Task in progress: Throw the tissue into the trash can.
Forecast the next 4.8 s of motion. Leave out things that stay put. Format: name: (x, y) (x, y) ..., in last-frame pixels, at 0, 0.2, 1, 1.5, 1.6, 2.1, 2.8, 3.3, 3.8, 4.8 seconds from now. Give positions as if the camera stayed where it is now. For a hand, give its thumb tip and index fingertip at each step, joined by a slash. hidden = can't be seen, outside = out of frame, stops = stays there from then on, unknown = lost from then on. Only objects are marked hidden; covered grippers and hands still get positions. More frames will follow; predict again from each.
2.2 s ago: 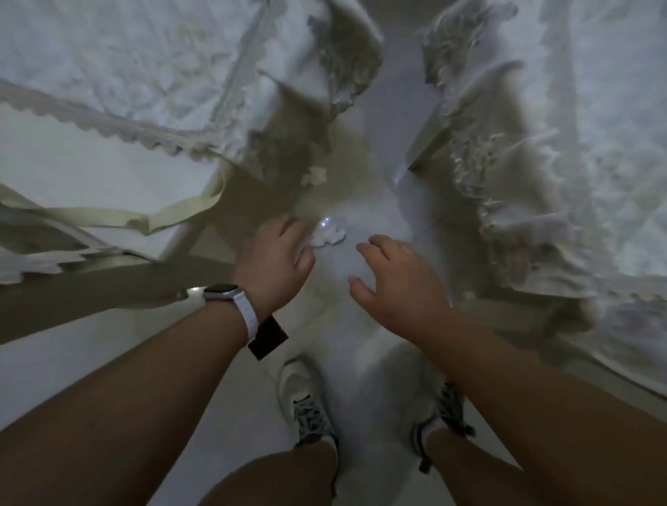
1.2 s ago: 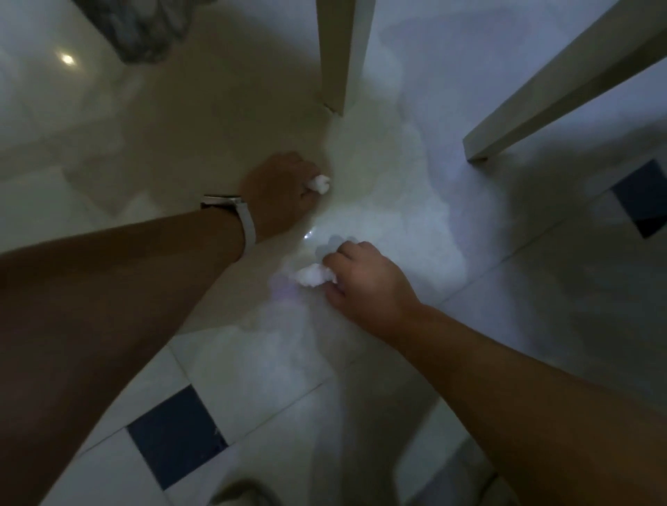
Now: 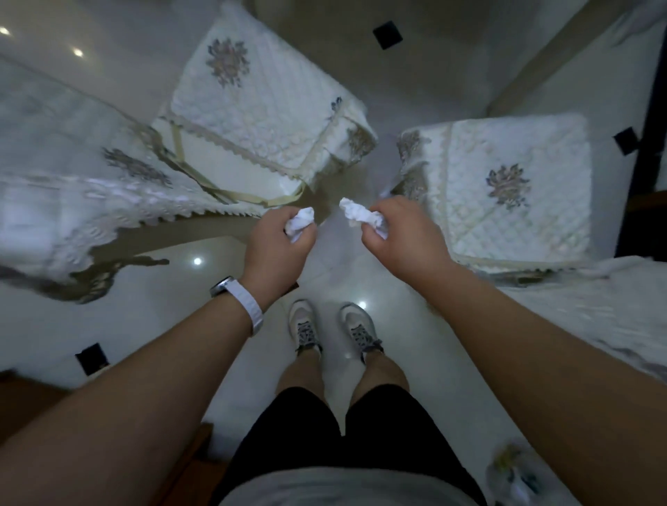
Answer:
small crumpled white tissue: (299, 221) (270, 225) outside hidden outside hidden outside outside outside outside
left hand: (310, 225)/(302, 233) (290, 222)/(285, 229) outside outside outside outside outside outside outside outside
right hand: (367, 224)/(370, 216) (363, 215)/(363, 205) outside outside outside outside outside outside outside outside

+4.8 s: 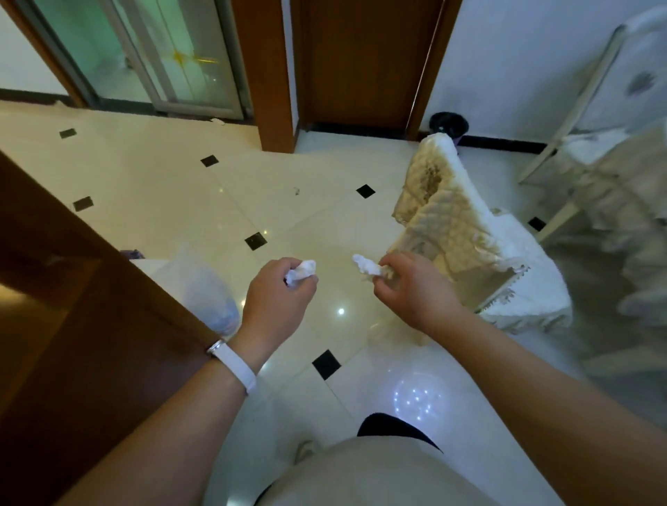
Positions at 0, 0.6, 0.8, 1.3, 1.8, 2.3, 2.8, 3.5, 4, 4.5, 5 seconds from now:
small crumpled white tissue: (300, 272) (328, 129) (341, 97) (358, 44) (383, 9) outside outside (476, 11) (472, 70) (450, 115) hidden
long crumpled white tissue: (370, 267) (374, 139) (381, 101) (391, 54) (411, 27) (456, 15) (485, 14) (500, 19) (485, 81) (459, 118) hidden
left hand: (310, 275)/(308, 275) (335, 133)/(334, 134) (348, 100)/(344, 103) (362, 46)/(362, 47) (387, 12)/(386, 12) outside outside (477, 13)/(475, 12) (474, 71)/(472, 71) (452, 115)/(449, 116) (459, 103)/(458, 105)
right hand: (378, 278)/(382, 266) (379, 144)/(380, 140) (386, 107)/(387, 104) (392, 58)/(394, 59) (410, 28)/(415, 29) (456, 16)/(459, 18) (484, 15)/(487, 18) (499, 19)/(502, 21) (484, 80)/(485, 84) (459, 117)/(461, 122) (470, 105)/(471, 112)

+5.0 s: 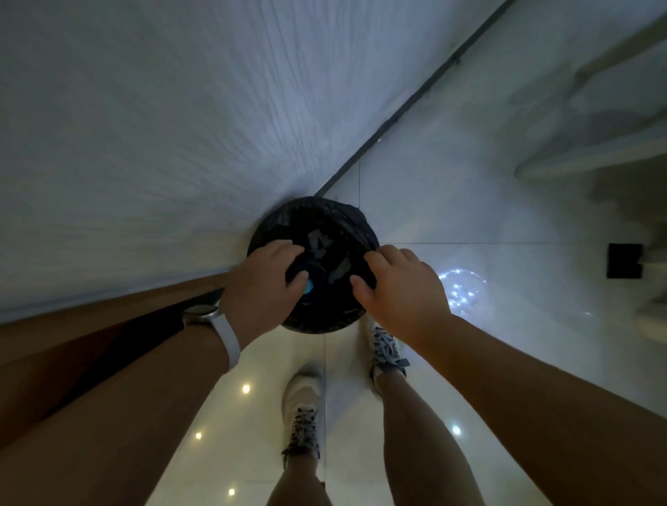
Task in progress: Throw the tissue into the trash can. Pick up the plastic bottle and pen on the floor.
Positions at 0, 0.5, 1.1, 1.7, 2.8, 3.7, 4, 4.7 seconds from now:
left hand: (304, 271)/(297, 249) outside/(350, 431) unknown
right hand: (356, 274)/(370, 264) outside unknown

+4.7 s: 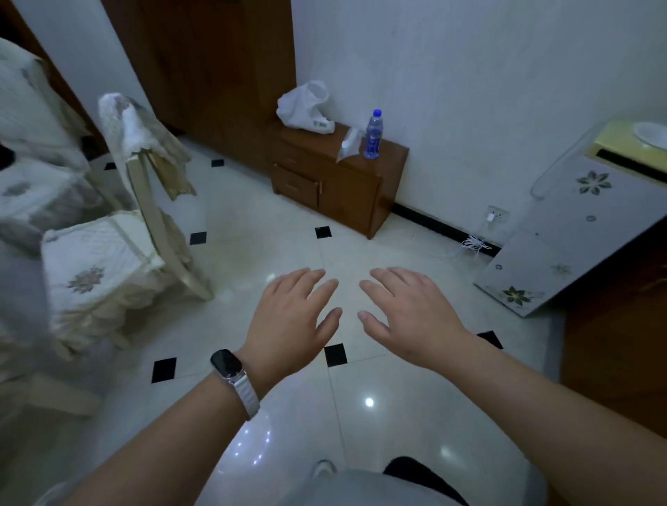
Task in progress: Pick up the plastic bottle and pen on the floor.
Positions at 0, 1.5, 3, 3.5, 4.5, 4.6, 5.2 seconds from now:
left hand: (334, 309)/(327, 283) (274, 83)/(268, 80) (165, 29)/(156, 26) (104, 15)/(95, 12) outside (17, 0)/outside outside
right hand: (366, 311)/(371, 288) (292, 77)/(292, 77) (174, 23)/(169, 23) (115, 10)/(112, 11) outside outside outside

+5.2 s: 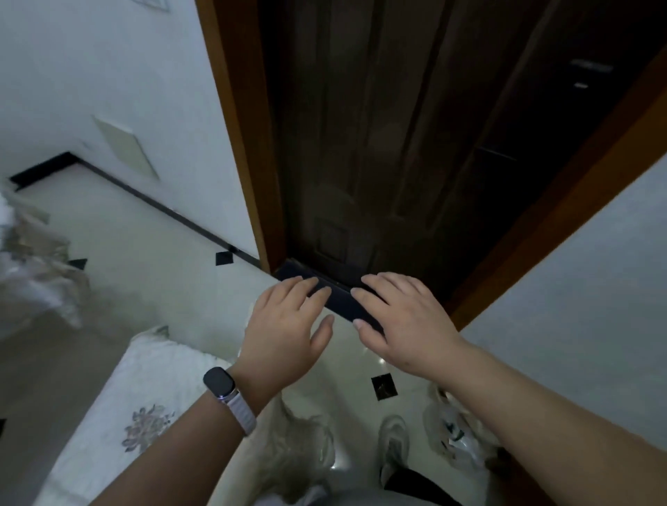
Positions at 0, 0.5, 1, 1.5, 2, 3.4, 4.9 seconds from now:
left hand: (326, 317)/(320, 291) (326, 215)/(313, 203) (284, 188)/(270, 180) (182, 146)/(169, 142) (103, 131)/(89, 130) outside outside
right hand: (359, 321)/(358, 291) (354, 204)/(344, 193) (312, 168)/(302, 165) (211, 123)/(207, 123) (131, 111)/(128, 112) outside outside

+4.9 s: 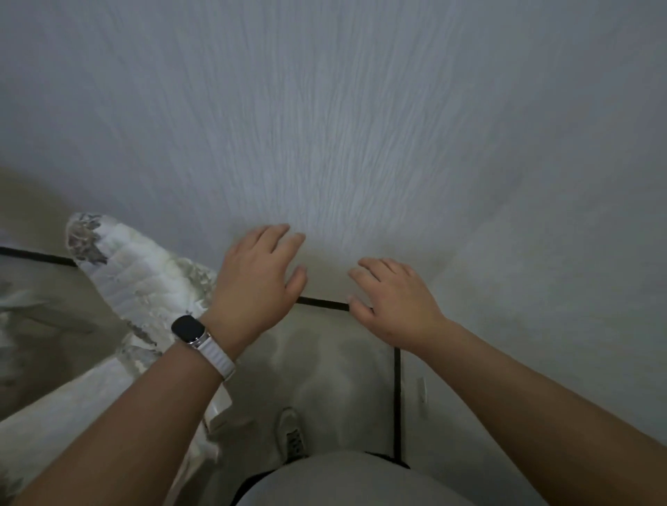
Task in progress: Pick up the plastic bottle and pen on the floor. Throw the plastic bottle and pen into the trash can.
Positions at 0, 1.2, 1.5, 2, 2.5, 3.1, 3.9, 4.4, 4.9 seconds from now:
clear plastic bottle with red cap: hidden (195, 320) (195, 320) (195, 320) (207, 313) (253, 295) (247, 212) (200, 199) (100, 468)
red and white marker pen: hidden (271, 306) (271, 306) (271, 306) (268, 308) (286, 289) (279, 203) (227, 173) (125, 349)
left hand: (297, 267)/(293, 240) (256, 257)/(246, 259) (253, 295)/(243, 293) (222, 318)/(208, 310) (214, 319)/(201, 310) (263, 302)/(243, 299) (263, 218)/(240, 213) (220, 191)/(187, 197) (122, 410)/(52, 474)
right hand: (352, 298)/(357, 280) (293, 242)/(288, 238) (283, 288)/(277, 280) (276, 313)/(270, 306) (268, 308)/(272, 308) (289, 289)/(290, 290) (282, 203)/(284, 204) (227, 180)/(240, 180) (132, 359)/(153, 347)

